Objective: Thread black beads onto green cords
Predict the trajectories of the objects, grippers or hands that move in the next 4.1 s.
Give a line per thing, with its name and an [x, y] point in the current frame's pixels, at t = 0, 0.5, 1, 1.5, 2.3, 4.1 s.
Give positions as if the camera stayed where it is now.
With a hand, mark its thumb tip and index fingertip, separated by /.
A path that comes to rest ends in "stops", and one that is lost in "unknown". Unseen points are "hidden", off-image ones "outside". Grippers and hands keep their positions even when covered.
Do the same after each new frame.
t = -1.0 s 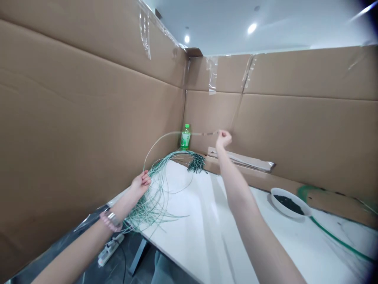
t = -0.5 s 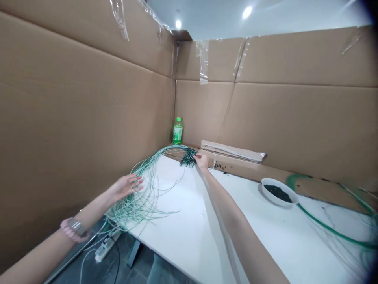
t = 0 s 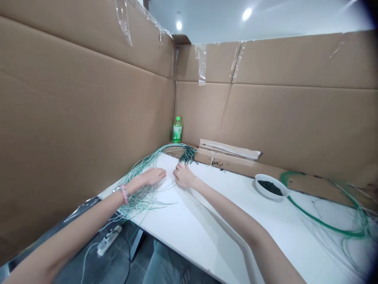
thin green and white cord pair: hidden hidden hidden outside [345, 237] outside
right hand: [172, 176]/[173, 170] [167, 201]/[166, 191] [371, 232]/[368, 223] outside [370, 218]/[363, 213] unknown

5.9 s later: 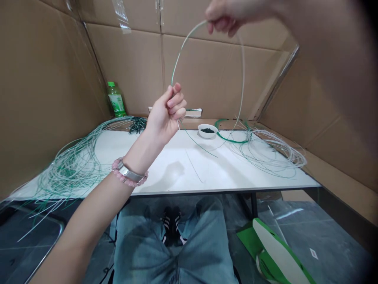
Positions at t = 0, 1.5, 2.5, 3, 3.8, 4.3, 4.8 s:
thin green and white cord pair: [192, 32] [168, 124] [181, 125] [184, 107] [180, 123] [176, 139] [186, 120]
left hand: [172, 88]/[177, 88] [150, 116]/[157, 122] [168, 146]/[163, 154] [126, 141]/[127, 146] [184, 112]/[184, 120] [183, 128]/[178, 136] [112, 135]/[98, 142]
right hand: [207, 33]/[209, 44] [185, 116]/[184, 115] [195, 90]/[191, 95] unknown

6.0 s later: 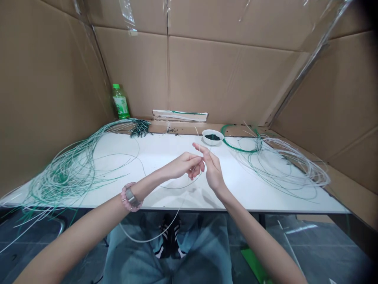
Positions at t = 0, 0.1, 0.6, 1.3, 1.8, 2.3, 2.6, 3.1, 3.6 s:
thin green and white cord pair: [177, 188] [180, 193] [178, 194] [171, 187] [161, 185] [161, 186] stops
small handful of black beads: hidden hidden hidden hidden hidden hidden [198, 138] [192, 150] [192, 150]
left hand: [205, 157]/[201, 170] [206, 163]/[198, 174] [198, 155]/[201, 158] [174, 129]/[174, 142] [147, 127]/[149, 137] [150, 127]/[150, 138] [151, 129]/[151, 138] [152, 132]/[152, 140] [153, 133]/[152, 140]
right hand: [205, 150]/[194, 146] [199, 148]/[187, 149] [198, 148]/[189, 153] [182, 143]/[183, 141] [206, 140]/[208, 138] [208, 137]/[210, 136] [196, 140]/[197, 139] [190, 150]/[190, 150] [190, 148]/[190, 147]

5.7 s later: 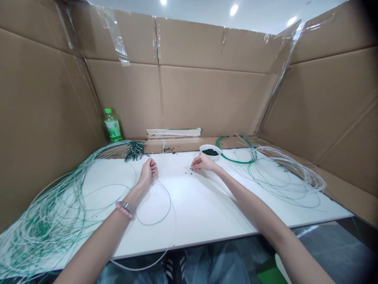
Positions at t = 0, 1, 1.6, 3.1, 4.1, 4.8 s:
right hand: [190, 165]/[189, 165] [191, 166]/[191, 166] [192, 166]/[193, 166] [199, 151]/[200, 150] [191, 165]/[191, 164] [191, 166]/[191, 165]

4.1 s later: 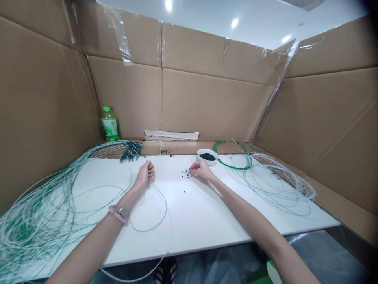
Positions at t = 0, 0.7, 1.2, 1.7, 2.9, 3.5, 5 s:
right hand: [188, 168]/[188, 167] [187, 170]/[188, 169] [188, 171]/[188, 170] [189, 172]/[189, 170] [203, 155]/[204, 153] [188, 172]/[188, 170] [202, 158]/[204, 156]

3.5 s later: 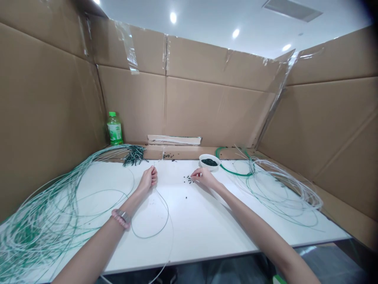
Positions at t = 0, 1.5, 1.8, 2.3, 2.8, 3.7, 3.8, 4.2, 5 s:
left hand: [157, 165]/[160, 166] [158, 165]/[160, 166] [158, 165]/[160, 166] [158, 165]/[161, 167] [157, 166]/[154, 175] stops
right hand: [190, 177]/[190, 175] [204, 163]/[206, 161] [204, 160]/[205, 158] [192, 173]/[191, 170] [191, 177]/[192, 176] [201, 177]/[190, 176] [201, 178]/[191, 177] [202, 181]/[192, 182] [198, 180]/[197, 182]

